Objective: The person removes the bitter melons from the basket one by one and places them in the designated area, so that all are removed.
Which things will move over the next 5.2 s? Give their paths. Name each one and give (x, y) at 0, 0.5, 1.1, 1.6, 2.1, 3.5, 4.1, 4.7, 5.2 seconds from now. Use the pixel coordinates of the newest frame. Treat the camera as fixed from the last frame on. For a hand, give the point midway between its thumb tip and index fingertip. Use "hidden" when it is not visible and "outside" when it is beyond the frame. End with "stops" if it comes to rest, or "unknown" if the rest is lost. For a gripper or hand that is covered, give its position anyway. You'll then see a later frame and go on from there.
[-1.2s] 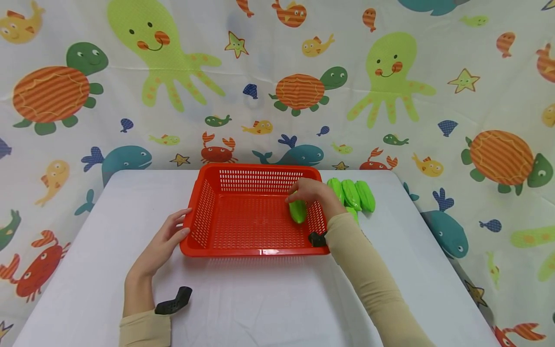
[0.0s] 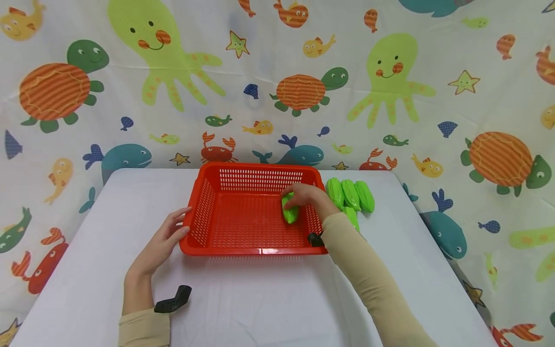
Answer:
green toy bitter melon: (290, 207) (290, 207) (290, 204) (290, 195) (298, 170) (356, 209) (370, 228) stops
right hand: (278, 204) (276, 203) (276, 200) (275, 189) (288, 162) (349, 200) (362, 220) stops

